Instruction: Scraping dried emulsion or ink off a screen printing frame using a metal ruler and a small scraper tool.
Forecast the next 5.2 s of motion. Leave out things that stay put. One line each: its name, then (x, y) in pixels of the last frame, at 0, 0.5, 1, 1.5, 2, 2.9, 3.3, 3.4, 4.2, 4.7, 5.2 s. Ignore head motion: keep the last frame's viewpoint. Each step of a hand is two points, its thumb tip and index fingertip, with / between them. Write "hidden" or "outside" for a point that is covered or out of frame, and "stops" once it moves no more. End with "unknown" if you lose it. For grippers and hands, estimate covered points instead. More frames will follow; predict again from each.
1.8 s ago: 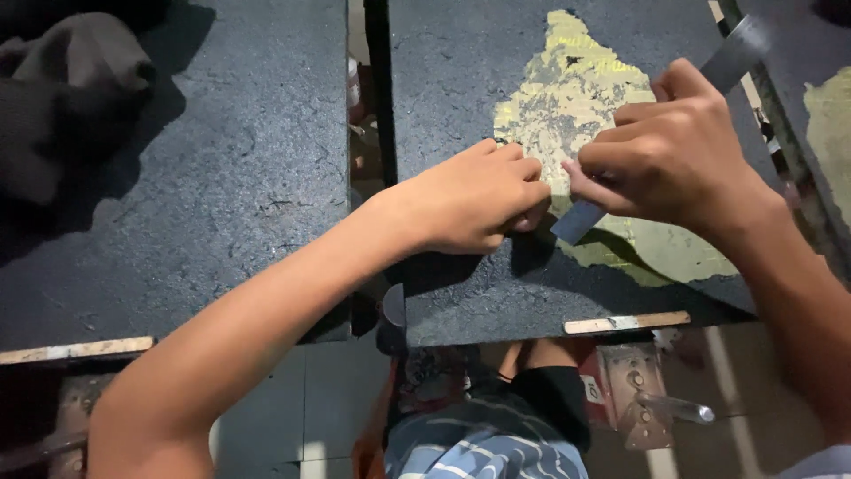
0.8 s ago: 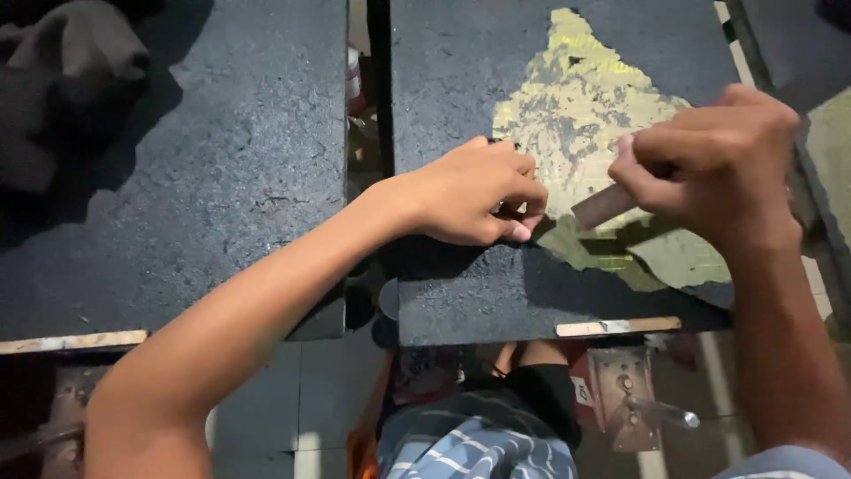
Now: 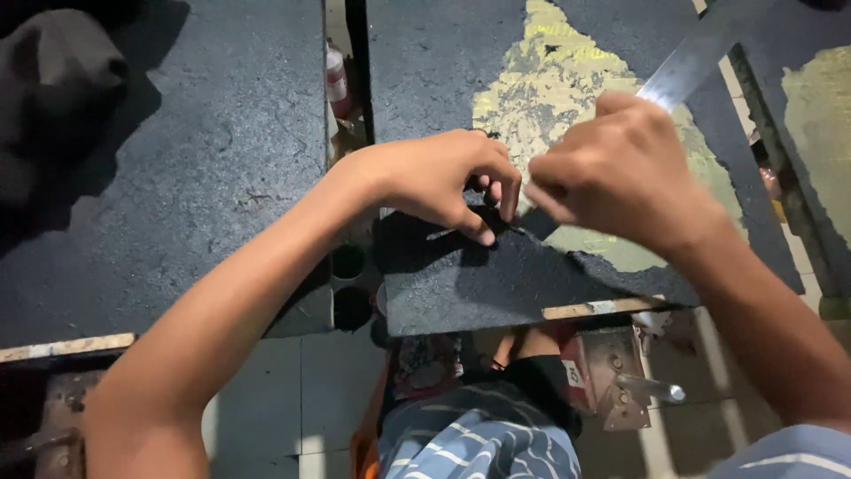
long metal ruler: (654, 101) (660, 92) (669, 97) (672, 106) (672, 112) (712, 111) (727, 155) (724, 195) (716, 209) (762, 239) (747, 236)
left hand: (487, 242)/(503, 223) (495, 240)/(502, 225) (499, 238)/(502, 223) (501, 241)/(506, 216) (502, 239)/(506, 204) (518, 201)/(540, 203) (530, 197)/(529, 204) (529, 200)/(526, 205) (508, 219)/(523, 202) (527, 252)/(526, 236) (530, 233)/(519, 212)
right hand: (526, 163)/(578, 201) (531, 164)/(574, 191) (537, 167)/(577, 193) (534, 176)/(572, 196) (540, 169)/(574, 201) (563, 130)/(606, 168) (551, 181)/(578, 180) (551, 189)/(571, 180) (560, 195)/(574, 167) (640, 184)/(667, 166) (607, 198)/(627, 172)

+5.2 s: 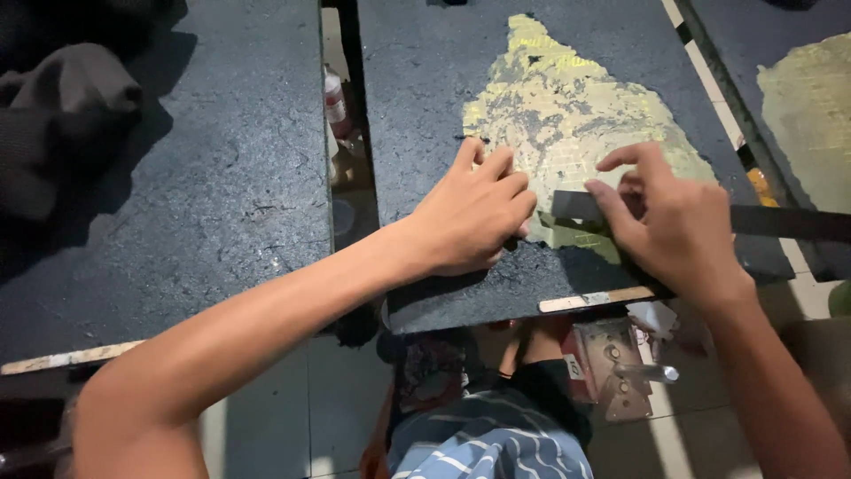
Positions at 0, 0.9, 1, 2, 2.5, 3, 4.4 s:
long metal ruler: (725, 218) (699, 225) (698, 222) (713, 223) (704, 213) (685, 193) (696, 188)
left hand: (522, 229)/(509, 209) (534, 244)/(520, 223) (529, 241)/(526, 214) (531, 234)/(521, 221) (545, 233)/(525, 213) (538, 226)/(524, 209) (520, 225)/(522, 216)
right hand: (592, 191)/(608, 166) (574, 178)/(580, 172) (576, 176)/(582, 170) (559, 197)/(575, 171) (543, 210)/(554, 181) (546, 205)/(549, 184) (541, 195)/(554, 175)

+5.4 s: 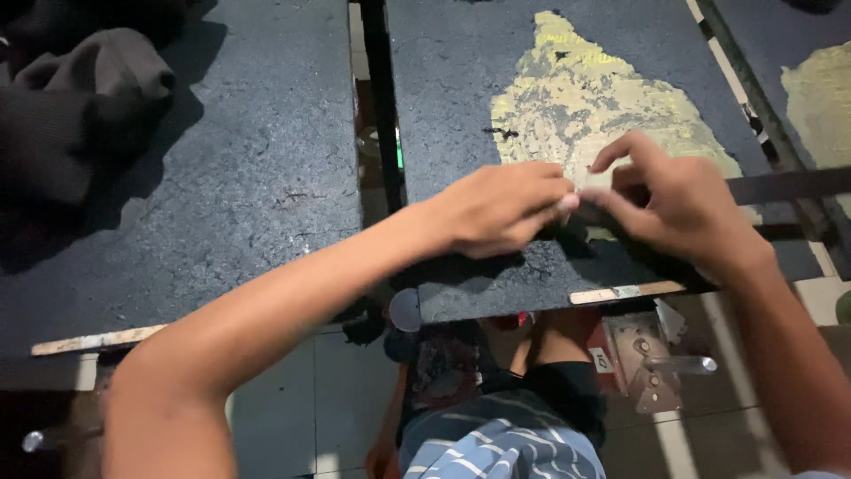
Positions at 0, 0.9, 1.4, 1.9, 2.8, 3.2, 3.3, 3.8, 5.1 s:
long metal ruler: (739, 190) (755, 216) (746, 211) (732, 191) (711, 188) (708, 189) (720, 191) (751, 205) (767, 220)
left hand: (566, 210)/(555, 221) (539, 237)/(546, 238) (600, 365)/(554, 244) (509, 303)/(546, 251) (548, 252)/(544, 257) (550, 249)/(544, 259) (547, 250)/(542, 259) (527, 253)/(544, 231) (540, 227)/(543, 239)
right hand: (590, 206)/(601, 168) (603, 177)/(624, 159) (607, 177)/(618, 167) (570, 185)/(583, 183) (557, 189)/(571, 197) (561, 197)/(568, 198) (570, 207)/(584, 206) (628, 170)/(630, 167) (620, 175)/(632, 175)

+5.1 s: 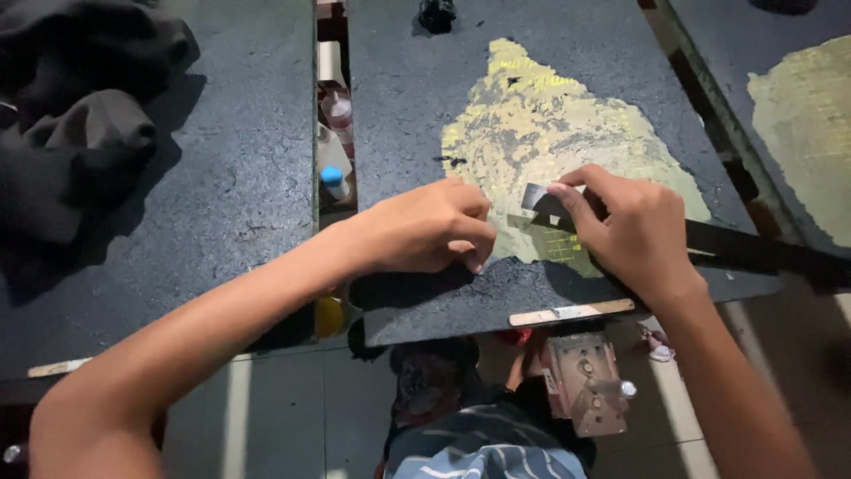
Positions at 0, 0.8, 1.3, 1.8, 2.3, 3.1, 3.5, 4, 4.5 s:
long metal ruler: (694, 236) (689, 238) (687, 241) (686, 246) (688, 247) (693, 249) (689, 264) stops
left hand: (474, 248)/(472, 260) (477, 272)/(481, 255) (478, 251)/(478, 236) (490, 246)/(476, 237) (484, 249)/(474, 229) (489, 227)/(473, 232) (487, 228)/(474, 232) (480, 229)/(472, 232) (479, 229)/(469, 231)
right hand: (553, 195)/(567, 193) (562, 188)/(565, 188) (558, 192)/(564, 191) (561, 192)/(567, 190) (552, 197)/(563, 186) (561, 199)/(566, 194) (571, 191)/(580, 187) (578, 185)/(589, 184) (603, 177)/(612, 176)

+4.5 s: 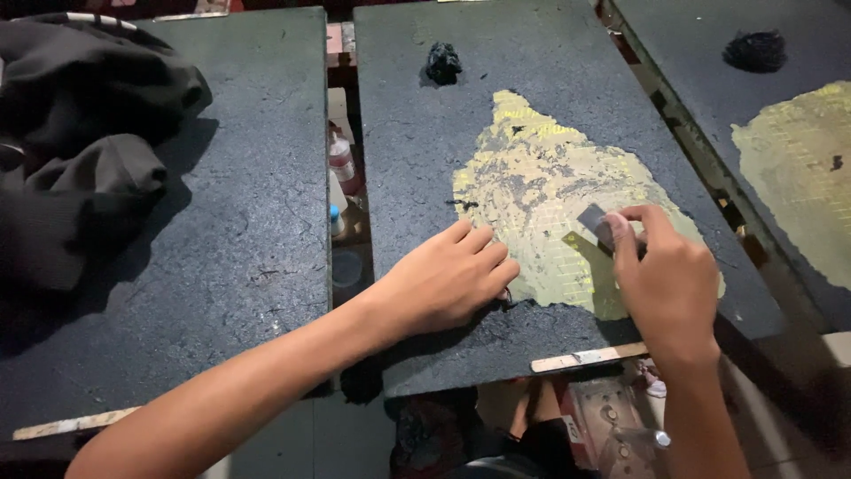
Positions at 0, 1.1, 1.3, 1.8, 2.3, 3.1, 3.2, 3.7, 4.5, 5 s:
long metal ruler: (705, 317) (711, 329) stops
left hand: (497, 275)/(487, 278) (523, 311)/(488, 282) (519, 306)/(476, 286) (519, 307)/(507, 284) (526, 324)/(513, 307) (510, 282)/(499, 290) (497, 280)/(502, 288) (514, 296)/(502, 295) (513, 309)/(500, 292) (519, 310)/(500, 296)

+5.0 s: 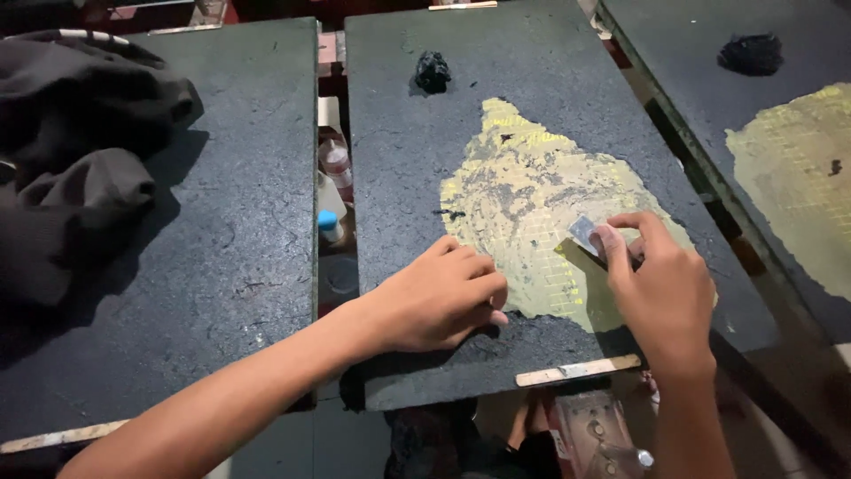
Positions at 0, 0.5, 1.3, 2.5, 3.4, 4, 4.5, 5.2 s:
left hand: (505, 322)/(487, 307) (497, 300)/(500, 305) (507, 304)/(483, 306) (517, 313)/(483, 299) (513, 313)/(480, 312) (511, 304)/(478, 315) (503, 339)/(490, 306) (492, 303)/(488, 302)

